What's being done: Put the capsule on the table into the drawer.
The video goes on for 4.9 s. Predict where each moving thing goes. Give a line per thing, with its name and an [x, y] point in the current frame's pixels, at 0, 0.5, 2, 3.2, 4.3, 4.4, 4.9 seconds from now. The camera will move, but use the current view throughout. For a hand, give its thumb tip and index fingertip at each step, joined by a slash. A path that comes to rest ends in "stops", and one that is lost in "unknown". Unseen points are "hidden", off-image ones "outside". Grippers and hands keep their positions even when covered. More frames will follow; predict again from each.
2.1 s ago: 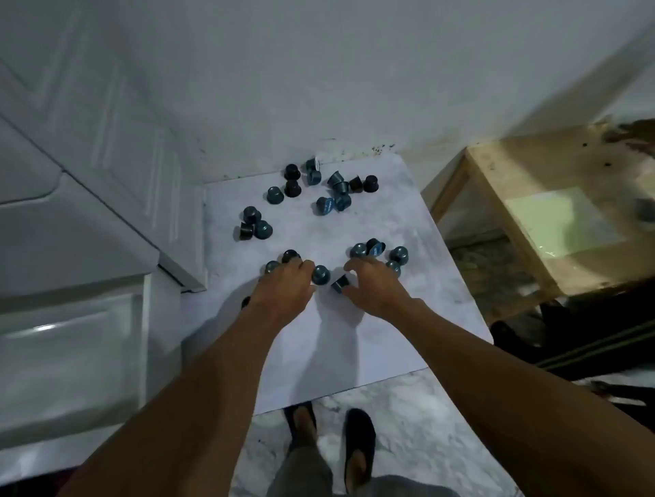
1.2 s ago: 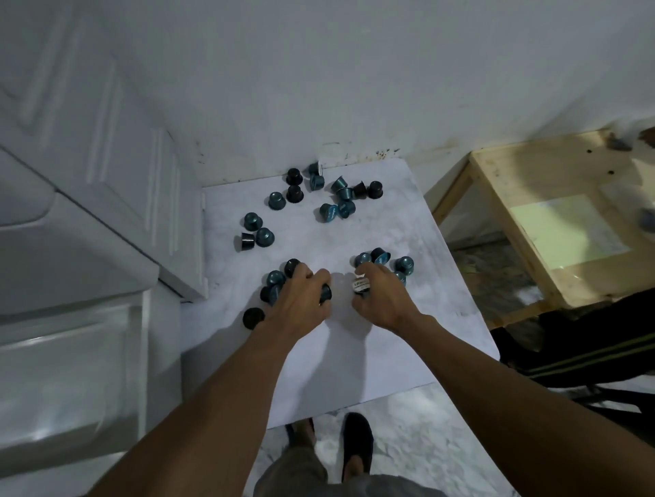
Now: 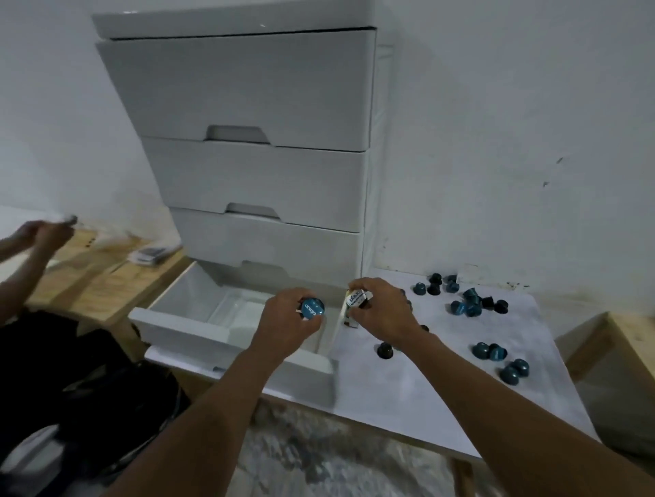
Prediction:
teal capsule with blue lid: [311, 307] [246, 305] [226, 323] [207, 334] hidden hidden hidden
dark capsule with white lid: [357, 299] [285, 299] [244, 324] [221, 334] hidden hidden hidden
left hand: [322, 317]/[315, 297] [259, 313]/[252, 292] [222, 332]/[235, 323] [212, 334]/[219, 327] [255, 296]/[264, 287] [270, 307]/[280, 298] [372, 331]/[373, 328]
right hand: [350, 310]/[349, 284] [281, 311]/[287, 291] [243, 339]/[248, 326] [225, 340]/[230, 335] [288, 319]/[306, 309] [306, 334]/[323, 324] [414, 364]/[426, 350]

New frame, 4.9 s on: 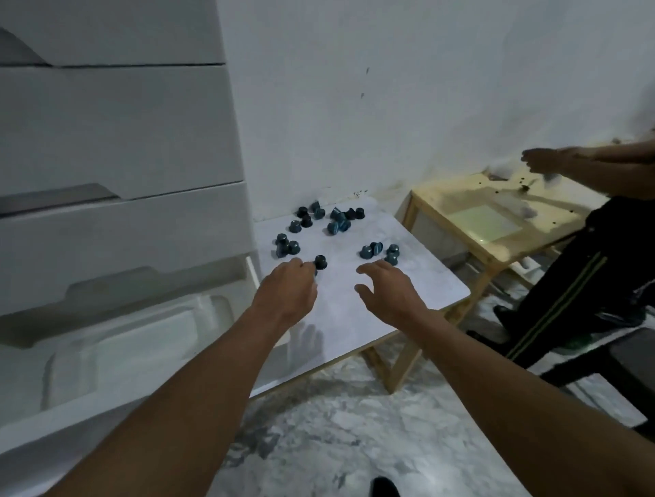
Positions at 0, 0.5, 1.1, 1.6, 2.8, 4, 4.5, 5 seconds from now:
dark capsule with blue lid: [303, 294] [303, 294] [305, 295] [305, 295] [318, 268] [106, 348] [112, 354] [138, 374]
dark capsule with blue lid: hidden [323, 266] [312, 269] [311, 270] [358, 236] [160, 316] [157, 331] [162, 353]
left hand: [312, 276]/[308, 275] [309, 282]/[309, 284] [309, 289]/[300, 287] [303, 287]/[298, 288] [338, 260]/[317, 252] [129, 351]/[99, 333] [122, 353]/[114, 340] [135, 389]/[139, 367]
right hand: [358, 284]/[358, 268] [346, 270]/[339, 258] [313, 275]/[307, 268] [313, 276]/[308, 269] [351, 244]/[340, 232] [162, 330]/[151, 311] [161, 345]/[152, 331] [166, 370]/[160, 353]

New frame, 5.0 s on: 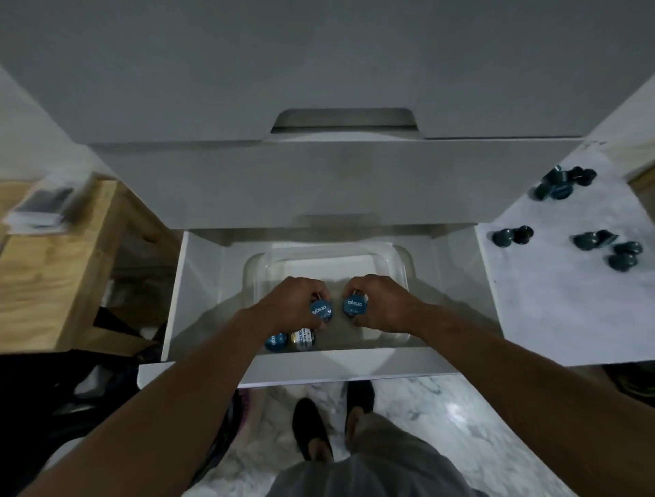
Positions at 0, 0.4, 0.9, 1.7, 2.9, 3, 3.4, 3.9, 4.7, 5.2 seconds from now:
dark capsule with blue lid: [320, 309] [322, 314] [322, 332] [322, 334] hidden hidden hidden [323, 331] stops
dark capsule with blue lid: [355, 304] [353, 310] [349, 330] [346, 333] hidden hidden hidden [347, 329] stops
teal capsule with white lid: [503, 238] [503, 238] [503, 238] [503, 238] [503, 238] [503, 238] [503, 238] [503, 238] [505, 235] [529, 231]
black capsule with blue lid: [523, 235] [523, 235] [523, 235] [523, 235] [523, 235] [523, 235] [523, 235] [523, 235] [519, 232] [556, 225]
left hand: [324, 330]/[327, 307] [326, 311]/[327, 307] [327, 328]/[327, 321] [327, 336]/[328, 320] [552, 310]/[545, 290] [594, 309]/[585, 285] outside/[634, 271] [604, 277]/[575, 259] [515, 230]/[505, 226] [542, 231]/[533, 210]
right hand: [353, 321]/[345, 298] [355, 307]/[346, 299] [351, 324]/[346, 320] [350, 326]/[342, 319] [619, 341]/[614, 320] [652, 339]/[646, 310] outside [630, 278]/[617, 251] [524, 229]/[518, 230] [566, 226]/[556, 220]

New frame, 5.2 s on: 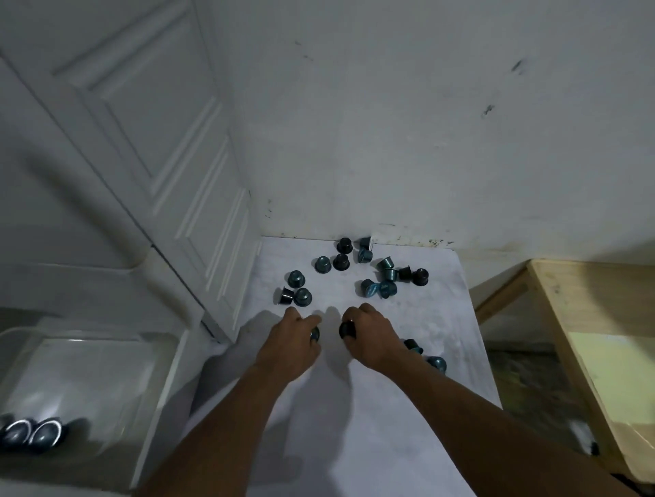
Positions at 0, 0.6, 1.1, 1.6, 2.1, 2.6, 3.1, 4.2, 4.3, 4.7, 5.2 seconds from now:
teal capsule with white lid: [314, 333] [328, 421] outside outside outside [38, 366] [65, 396] [72, 429] [70, 433] [67, 437] hidden
black capsule with blue lid: [347, 329] [387, 391] [238, 454] [5, 491] [20, 377] [81, 369] [75, 406] [79, 432] [78, 440] [80, 442] hidden
left hand: [317, 336]/[320, 311] [349, 427]/[328, 415] outside/[133, 490] outside outside [39, 381]/[50, 353] [58, 412]/[81, 380] [74, 417]/[90, 410] [75, 422]/[89, 415] [70, 400]/[90, 382] outside
right hand: [349, 333]/[347, 324] [380, 410]/[375, 377] [226, 463]/[249, 443] outside/[1, 464] [16, 392]/[23, 366] [73, 385]/[84, 357] [65, 421]/[83, 385] [89, 420]/[93, 405] [87, 431]/[91, 415] [80, 405]/[97, 388] [66, 431]/[113, 391]

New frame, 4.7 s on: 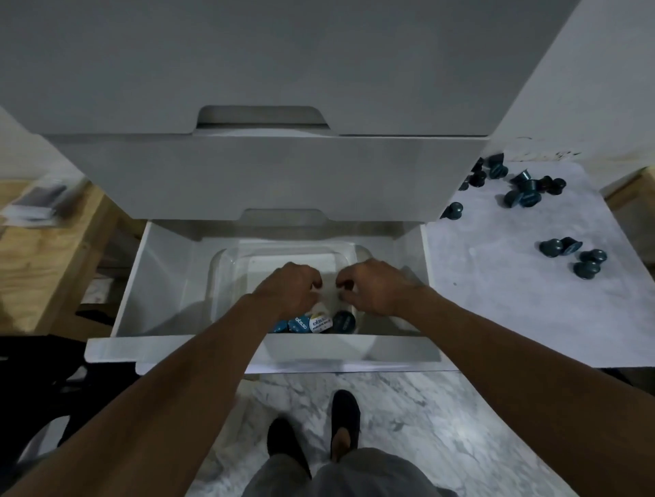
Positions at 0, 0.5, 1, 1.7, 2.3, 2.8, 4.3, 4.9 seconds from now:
teal capsule with white lid: [585, 268] [585, 268] [585, 268] [585, 268] [585, 260] [614, 253] [335, 360] [244, 270]
teal capsule with white lid: [594, 256] [594, 256] [594, 256] [594, 256] [598, 254] [649, 248] [403, 315] [281, 252]
left hand: [318, 294]/[320, 282] [358, 266]/[355, 239] [561, 291]/[549, 268] [619, 266]/[614, 259] [596, 253]/[586, 247] [629, 260]/[617, 240] [350, 359]/[318, 320] [254, 275]/[244, 253]
right hand: [340, 292]/[336, 283] [420, 282]/[433, 256] [615, 325]/[631, 302] outside [604, 252]/[592, 250] [653, 255]/[634, 239] [391, 325]/[381, 292] [281, 264]/[272, 244]

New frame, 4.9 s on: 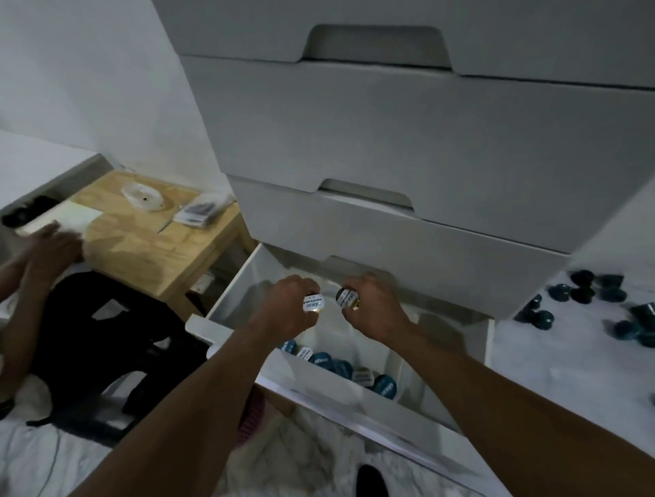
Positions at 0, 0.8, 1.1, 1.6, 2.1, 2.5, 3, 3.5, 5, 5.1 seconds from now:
teal capsule with white lid: [313, 302] [307, 312] [310, 314] [307, 315] [295, 324] [298, 325] [284, 329] hidden hidden hidden
teal capsule with white lid: [347, 298] [332, 317] [330, 317] [326, 318] [307, 323] [305, 326] [299, 337] hidden hidden hidden
left hand: [319, 309]/[318, 288] [316, 319]/[323, 307] [313, 324]/[324, 309] [312, 321]/[316, 312] [300, 322]/[303, 314] [300, 322]/[309, 310] [302, 291]/[305, 279] [368, 347]/[376, 328] outside outside
right hand: [344, 309]/[342, 289] [333, 330]/[340, 309] [328, 332]/[334, 315] [331, 329]/[333, 311] [318, 337]/[315, 320] [314, 340]/[316, 321] [344, 314]/[358, 299] [429, 397]/[466, 366] outside outside

